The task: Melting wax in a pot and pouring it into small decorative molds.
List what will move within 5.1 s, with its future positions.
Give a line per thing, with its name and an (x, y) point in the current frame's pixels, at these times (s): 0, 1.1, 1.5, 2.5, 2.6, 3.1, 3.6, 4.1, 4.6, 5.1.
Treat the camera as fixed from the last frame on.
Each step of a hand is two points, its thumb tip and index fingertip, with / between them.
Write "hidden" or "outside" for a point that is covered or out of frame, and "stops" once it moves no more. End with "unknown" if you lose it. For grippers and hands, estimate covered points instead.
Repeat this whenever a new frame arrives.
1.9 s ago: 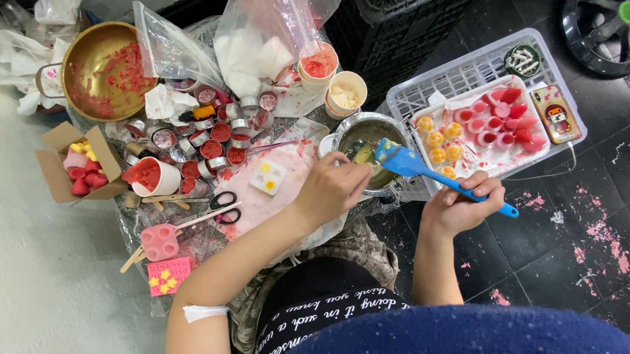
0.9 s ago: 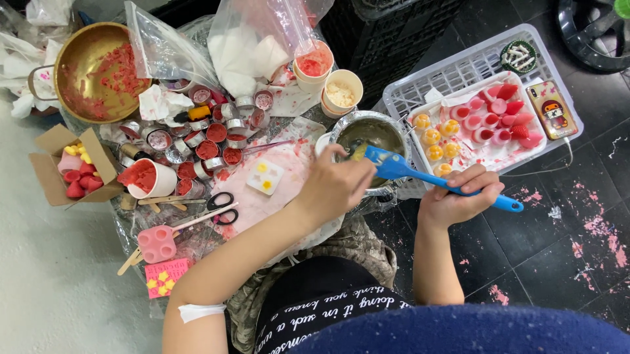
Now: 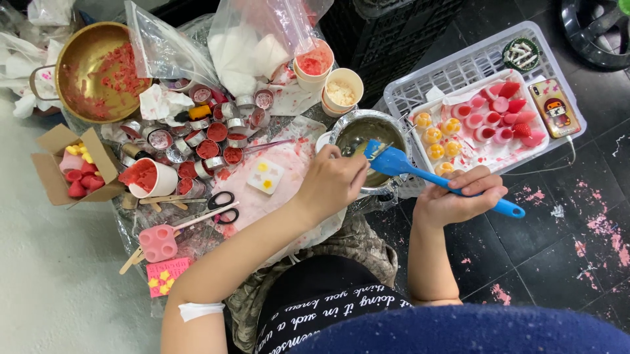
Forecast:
blue silicone spatula: (443, 182) (441, 174) (449, 165) (436, 164) (438, 166) (442, 168) (446, 170) (438, 166) (441, 168) (461, 176)
thin metal scraper tool: (370, 157) (382, 165) (363, 145) (369, 159) (365, 155) (382, 162) (370, 149) (377, 157) (384, 165) (364, 149)
left hand: (368, 171)/(364, 172) (373, 180)/(372, 175) (354, 160)/(349, 162) (357, 174)/(362, 165) (351, 170)/(357, 160) (374, 175)/(367, 177) (362, 165)/(358, 165) (368, 169)/(363, 172) (373, 178)/(373, 172) (353, 158)/(353, 157)
right hand: (507, 192)/(473, 190) (513, 185)/(474, 180) (516, 180)/(475, 174) (496, 165)/(470, 168) (501, 166)/(474, 169) (510, 171)/(479, 173) (516, 173)/(482, 174) (504, 168)/(474, 170) (511, 170)/(478, 172) (534, 196)/(492, 188)

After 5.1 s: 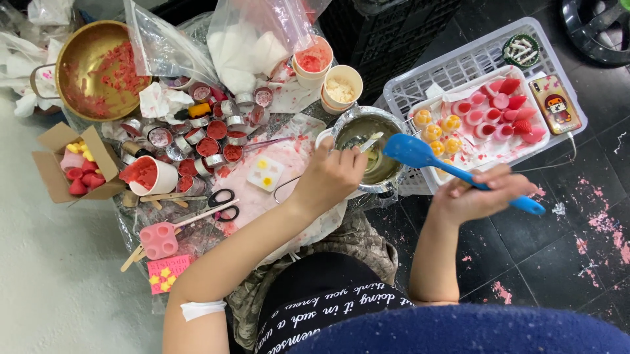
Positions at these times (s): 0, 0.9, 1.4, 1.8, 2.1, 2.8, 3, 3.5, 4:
blue silicone spatula: (461, 174) (438, 175) (429, 191) (408, 185) (424, 181) (424, 148) (425, 143) (423, 135) (428, 134)
thin metal scraper tool: (362, 148) (355, 158) (342, 155) (350, 154) (345, 150) (244, 182) (229, 205) (200, 240) (209, 239)
left hand: (352, 156)/(352, 156) (347, 166)/(336, 176) (353, 154)/(345, 164) (352, 155)/(344, 165) (348, 155)/(339, 162) (238, 189)/(235, 184) (223, 216)/(220, 210) (205, 245)/(198, 237) (275, 227)/(261, 212)
right hand: (533, 193)/(491, 185) (492, 202)/(463, 183) (486, 247)/(458, 215) (436, 233)/(418, 205) (461, 220)/(441, 197) (466, 139)/(448, 141) (458, 117)/(449, 123) (430, 141)/(482, 139) (394, 154)/(392, 155)

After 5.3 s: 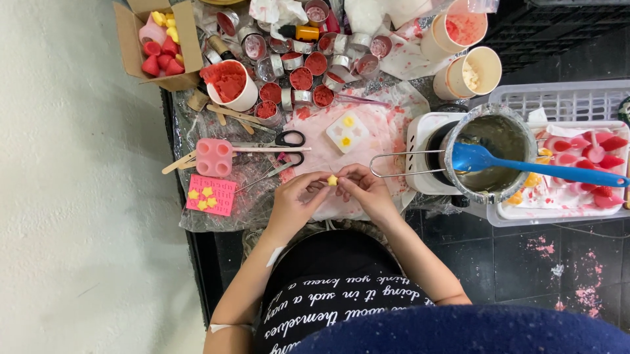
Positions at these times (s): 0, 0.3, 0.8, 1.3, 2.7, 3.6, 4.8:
blue silicone spatula: (537, 168) (537, 168) (537, 168) (537, 168) (539, 170) (527, 184) (527, 184)
small yellow wax star: (333, 181) (332, 182) (332, 183) (332, 185) (337, 188) (379, 185) (338, 184)
left hand: (327, 189)/(328, 173) (327, 190)/(327, 175) (327, 189)/(325, 171) (326, 191)/(326, 177) (334, 197)/(332, 183) (376, 195)/(374, 178) (336, 191)/(334, 175)
right hand: (342, 181)/(339, 176) (336, 190)/(336, 177) (340, 187)/(333, 176) (338, 189)/(332, 176) (490, 161)/(492, 157) (386, 187)/(403, 169) (386, 160)/(391, 159)

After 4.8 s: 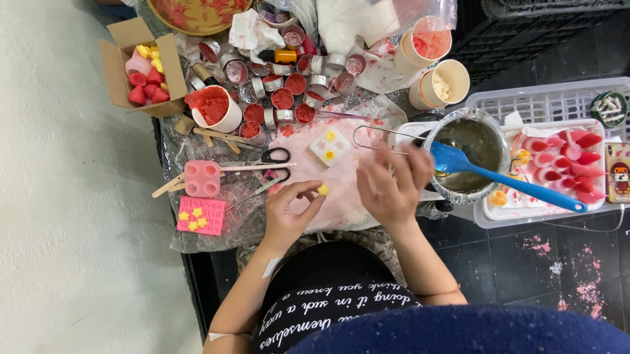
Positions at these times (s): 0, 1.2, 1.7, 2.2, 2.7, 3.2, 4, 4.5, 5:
blue silicone spatula: (506, 180) (506, 180) (506, 180) (506, 180) (506, 180) (499, 176) (518, 189) (505, 187) (501, 174)
left hand: (322, 197)/(318, 182) (325, 202)/(321, 186) (323, 201)/(320, 185) (324, 202)/(321, 187) (324, 199)/(321, 188) (286, 201)/(273, 209) (456, 160)/(488, 145) (449, 176)/(475, 163) (319, 198)/(327, 184)
right hand: (364, 163)/(367, 161) (336, 197)/(340, 184) (338, 197)/(338, 190) (335, 200)/(333, 198) (451, 157)/(456, 158) (472, 155)/(475, 160) (499, 160)/(506, 145) (494, 154)/(494, 137) (432, 178)/(440, 185)

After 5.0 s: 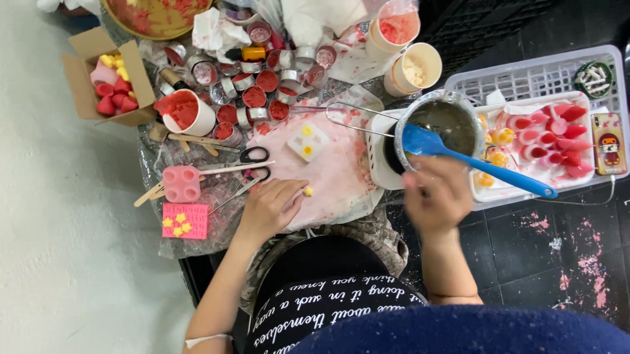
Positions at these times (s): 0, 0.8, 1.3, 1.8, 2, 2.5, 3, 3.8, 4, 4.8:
small yellow wax star: (308, 192) (308, 191) (309, 191) (309, 194) (307, 193) (307, 198) (300, 205) (202, 226) stops
small yellow wax star: (181, 217) (181, 217) (181, 217) (181, 217) (181, 217) (181, 217) (181, 217) (181, 217) (181, 217) (224, 216)
left hand: (300, 197)/(306, 183) (305, 197)/(292, 165) (307, 200)/(296, 166) (303, 199)/(296, 169) (304, 199)/(301, 169) (306, 207)/(300, 180) (299, 211)/(289, 183) (213, 230)/(193, 222) (186, 228)/(175, 218) (223, 220)/(215, 213)
right hand: (405, 170)/(414, 176) (311, 195)/(311, 177) (316, 196)/(313, 180) (319, 192)/(316, 177) (313, 201)/(313, 183) (315, 202)/(314, 185) (313, 207)/(311, 190) (301, 202)/(297, 193) (302, 201)/(298, 193) (301, 206)/(297, 199)

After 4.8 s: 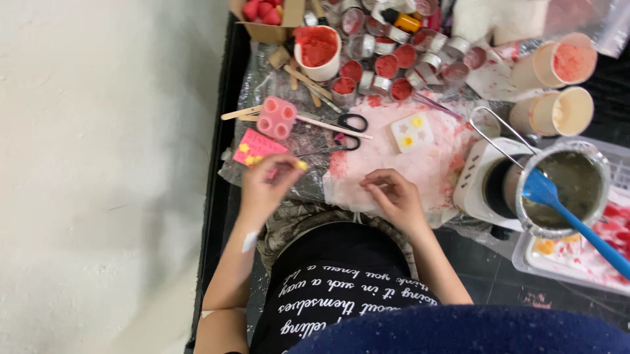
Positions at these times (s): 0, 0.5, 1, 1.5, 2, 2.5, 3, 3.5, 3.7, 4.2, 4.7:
small yellow wax star: (301, 165) (364, 180) (366, 184) (367, 185) (366, 185) (366, 185) (279, 154) (254, 146) (266, 150) stops
white silicone star mold: (411, 133) (411, 133) (411, 133) (411, 133) (411, 133) (411, 133) (404, 131) (402, 168) (406, 174) (388, 185) (389, 191)
left hand: (297, 168)/(293, 157) (353, 185)/(353, 174) (359, 188)/(357, 183) (360, 189)/(357, 180) (363, 194)/(357, 183) (361, 191)/(356, 183) (278, 163)/(274, 150) (253, 156)/(248, 144) (272, 159)/(263, 148) (377, 181)/(383, 166) (384, 188)/(388, 174)
right hand: (370, 187)/(369, 179) (377, 190)/(378, 176) (373, 186)/(372, 177) (374, 186)/(371, 178) (374, 191)/(373, 181) (371, 190)/(371, 181) (389, 148)/(425, 115) (389, 185)/(430, 150) (390, 192)/(434, 158) (402, 191)/(418, 162) (406, 183)/(408, 165)

